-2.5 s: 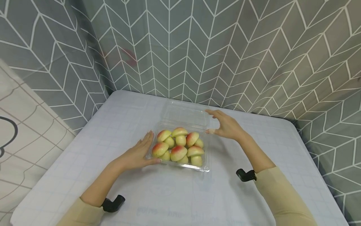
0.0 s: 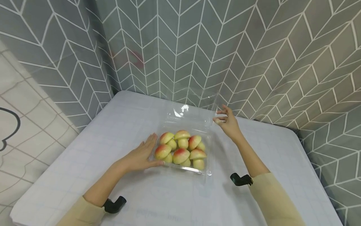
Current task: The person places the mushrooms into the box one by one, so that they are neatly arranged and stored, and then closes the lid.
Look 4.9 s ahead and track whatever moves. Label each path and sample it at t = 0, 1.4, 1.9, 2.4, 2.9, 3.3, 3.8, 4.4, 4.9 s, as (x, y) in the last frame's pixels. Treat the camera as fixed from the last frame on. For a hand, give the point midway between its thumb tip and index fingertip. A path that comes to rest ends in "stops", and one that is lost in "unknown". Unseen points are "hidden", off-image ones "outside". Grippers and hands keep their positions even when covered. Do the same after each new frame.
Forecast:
clear plastic box with hinged lid: (184, 139) (183, 146) stops
right hand: (218, 112) (216, 149) (213, 155) (214, 156) (214, 157) (213, 170) (209, 176) stops

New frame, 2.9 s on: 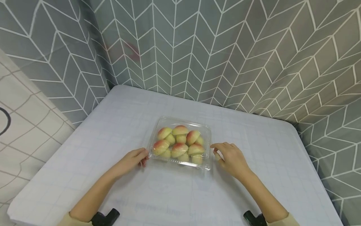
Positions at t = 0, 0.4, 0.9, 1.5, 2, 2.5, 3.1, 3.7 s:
right hand: (213, 151) (212, 165) (208, 170) (206, 173) (207, 172) (207, 173) (207, 172) (206, 169)

